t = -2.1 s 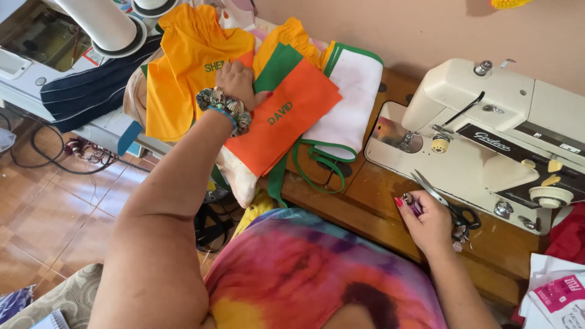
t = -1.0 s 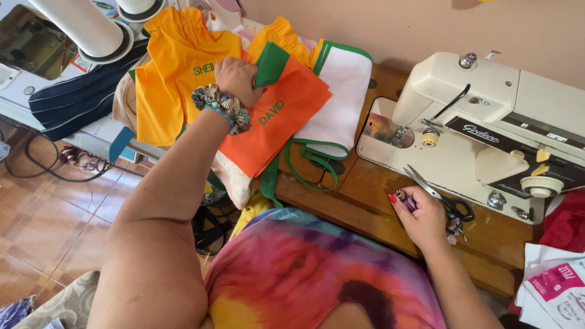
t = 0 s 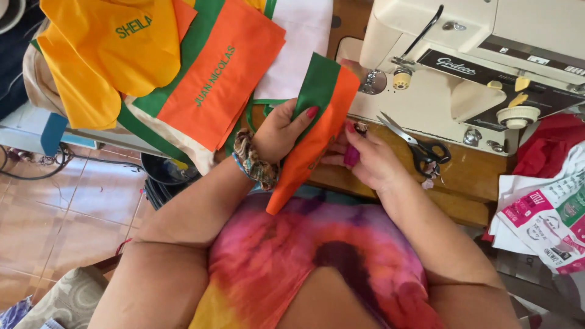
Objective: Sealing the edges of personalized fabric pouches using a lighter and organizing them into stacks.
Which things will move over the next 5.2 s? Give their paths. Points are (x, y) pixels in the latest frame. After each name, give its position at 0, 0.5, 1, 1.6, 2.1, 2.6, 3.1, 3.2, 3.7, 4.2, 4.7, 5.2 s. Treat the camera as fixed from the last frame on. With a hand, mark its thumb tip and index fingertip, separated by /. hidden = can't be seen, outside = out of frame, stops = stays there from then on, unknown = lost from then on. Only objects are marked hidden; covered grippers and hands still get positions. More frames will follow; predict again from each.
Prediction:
orange and green DAVID fabric piece: (315, 123) (324, 138) (314, 105) (296, 87) (300, 89) (302, 90) (305, 92) (307, 92) (308, 97) (311, 100) (315, 103) (321, 105)
purple lighter: (355, 146) (369, 134) (371, 131) (329, 157) (337, 159) (333, 153) (337, 151) (336, 150) (334, 146) (342, 143) (342, 137) (340, 145)
left hand: (324, 108)/(325, 110) (338, 137)/(321, 150) (313, 111)/(315, 113) (300, 102)/(306, 94) (305, 106)/(310, 98) (307, 107)/(315, 102) (308, 108)/(316, 100) (310, 107)/(318, 100) (310, 108)/(316, 102) (314, 110)/(320, 103) (317, 113)/(323, 107) (324, 111)/(328, 112)
right hand: (348, 128)/(333, 120) (350, 127)/(344, 117) (351, 130)/(349, 124) (334, 142)/(326, 163) (331, 140)/(341, 173) (335, 133)/(330, 161) (338, 126)/(335, 155) (339, 127)/(332, 157) (337, 125)/(326, 143) (344, 126)/(332, 137) (349, 121)/(333, 135) (344, 125)/(336, 142)

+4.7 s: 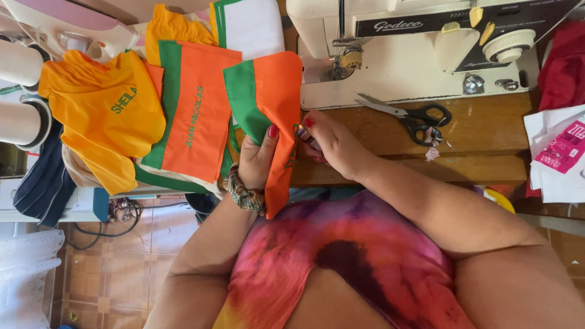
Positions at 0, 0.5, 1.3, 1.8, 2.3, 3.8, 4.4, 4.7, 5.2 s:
orange and green DAVID fabric piece: (271, 113) (274, 115) (287, 141) (283, 140) (237, 102) (118, 114) stops
orange and green JUAN NICOLAS fabric piece: (189, 113) (189, 113) (189, 113) (189, 113) (189, 113) (189, 113) (176, 113) (202, 103) (276, 125)
purple lighter: (307, 137) (305, 147) (316, 134) (320, 121) (340, 120) (394, 91) (404, 98) (335, 130) (340, 116)
left hand: (276, 122)/(282, 114) (278, 120)/(284, 118) (290, 133)/(282, 143) (286, 127)/(287, 137) (201, 91)/(199, 102) (168, 94)/(157, 98) (152, 87)/(150, 94) (202, 92)/(200, 86) (293, 154)/(274, 143)
right hand: (306, 120)/(299, 138) (300, 126)/(301, 145) (286, 152)/(305, 137) (290, 130)/(311, 128) (321, 125)/(328, 128) (381, 101)/(381, 97) (379, 107)/(386, 107) (309, 140)/(300, 125) (315, 116)/(314, 110)

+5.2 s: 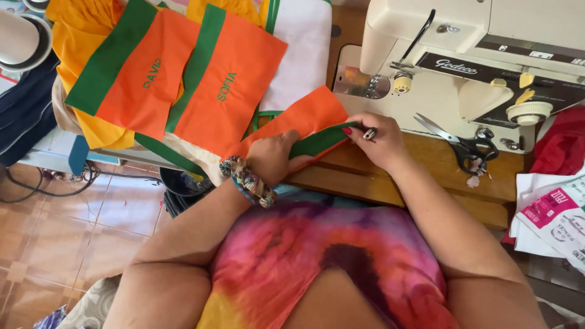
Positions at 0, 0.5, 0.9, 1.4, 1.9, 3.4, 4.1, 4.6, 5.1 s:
orange and green JUAN NICOLAS fabric piece: (306, 126) (299, 124) (300, 113) (310, 146) (312, 149) (316, 135) (309, 160) (313, 166) (310, 167)
purple lighter: (368, 134) (328, 103) (328, 93) (329, 87) (346, 74) (319, 129) (341, 120) (367, 118) (367, 116)
left hand: (310, 158)/(294, 142) (294, 131)/(272, 111) (291, 121)/(274, 103) (307, 151)/(316, 143) (306, 133)/(306, 125) (304, 116)/(308, 107) (305, 136)/(308, 135) (313, 128)/(325, 129) (322, 153)/(328, 148)
right hand: (344, 128)/(345, 122) (323, 93)/(325, 95) (336, 85)/(326, 84) (335, 90)/(338, 92) (334, 80)/(354, 65) (326, 118)/(322, 136) (326, 121)/(339, 109) (341, 113)/(356, 123) (341, 111)/(355, 119)

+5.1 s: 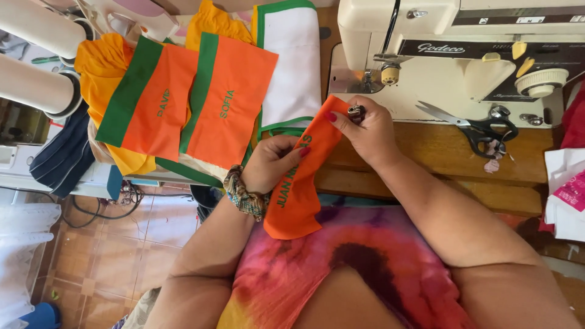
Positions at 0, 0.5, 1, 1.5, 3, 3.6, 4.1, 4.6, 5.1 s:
orange and green JUAN NICOLAS fabric piece: (300, 172) (309, 160) (300, 142) (302, 146) (303, 150) (301, 160) (311, 141) (318, 132) (313, 137)
purple lighter: (356, 113) (369, 105) (358, 118) (314, 143) (306, 153) (325, 130) (341, 120) (320, 150) (319, 149)
left hand: (312, 156)/(317, 151) (296, 153)/(300, 146) (293, 152)/(295, 141) (298, 155)/(303, 137) (289, 151)/(308, 128) (288, 154)/(310, 128) (294, 157)/(304, 142) (293, 155)/(305, 147) (289, 159)/(306, 146)
right hand: (329, 113)/(345, 119) (345, 100)/(357, 109) (343, 115)/(351, 114) (315, 134)/(308, 137) (309, 143)/(303, 143) (306, 134)/(316, 114) (327, 120)/(337, 115) (322, 137)/(315, 140) (324, 135)/(316, 139)

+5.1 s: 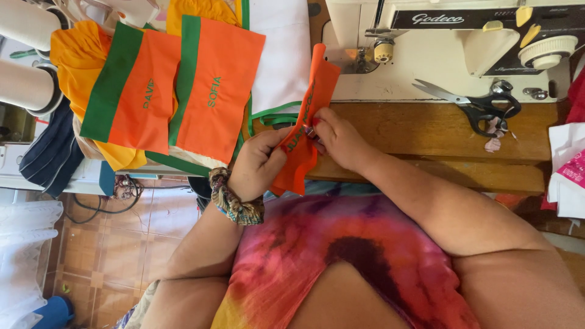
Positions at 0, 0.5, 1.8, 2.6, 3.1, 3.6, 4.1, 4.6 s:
orange and green JUAN NICOLAS fabric piece: (304, 123) (306, 122) (311, 147) (310, 134) (304, 132) (307, 144) (307, 144) (318, 120)
purple lighter: (313, 135) (304, 143) (329, 123) (325, 135) (322, 142) (319, 144) (313, 146) (322, 132)
left hand: (280, 148)/(297, 134) (281, 146)/(302, 124) (279, 150)/(300, 133) (282, 152)/(288, 151) (287, 150)/(291, 147) (294, 148)/(297, 145) stops
right hand: (317, 121)/(309, 125) (307, 129)/(302, 136) (307, 136)/(308, 116) (311, 128)/(320, 124) (323, 131)/(306, 138) (317, 135)/(315, 135) (315, 134)/(312, 134) (303, 147)/(312, 134)

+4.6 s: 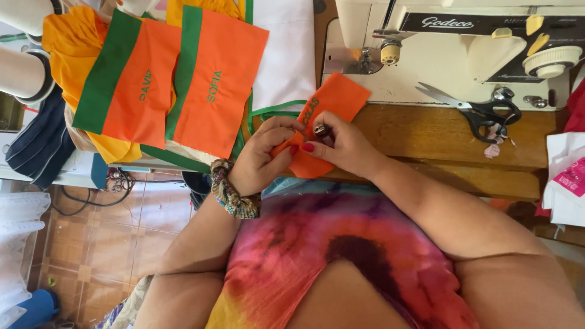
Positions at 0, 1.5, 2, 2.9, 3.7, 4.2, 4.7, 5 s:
orange and green JUAN NICOLAS fabric piece: (320, 121) (298, 148) (292, 157) (136, 103) stops
orange and green SOFIA fabric piece: (215, 83) (215, 83) (215, 83) (225, 87) (315, 133) (328, 127) (318, 134) (316, 116)
purple lighter: (324, 133) (377, 111) (394, 122) (254, 19) (402, 115) (376, 149) (349, 159) (337, 154)
left hand: (292, 147)/(302, 142) (263, 178)/(265, 182) (262, 165)/(258, 150) (151, 148)/(130, 139) (265, 131)/(253, 112) (305, 123)/(285, 104) (294, 118)/(302, 119) (299, 114)/(309, 120)
right hand: (304, 147)/(313, 134) (356, 117)/(371, 111) (367, 140)/(380, 133) (248, 39)/(251, 20) (387, 111)/(388, 102) (357, 156)/(359, 134) (346, 138)/(338, 155) (327, 130)/(330, 167)

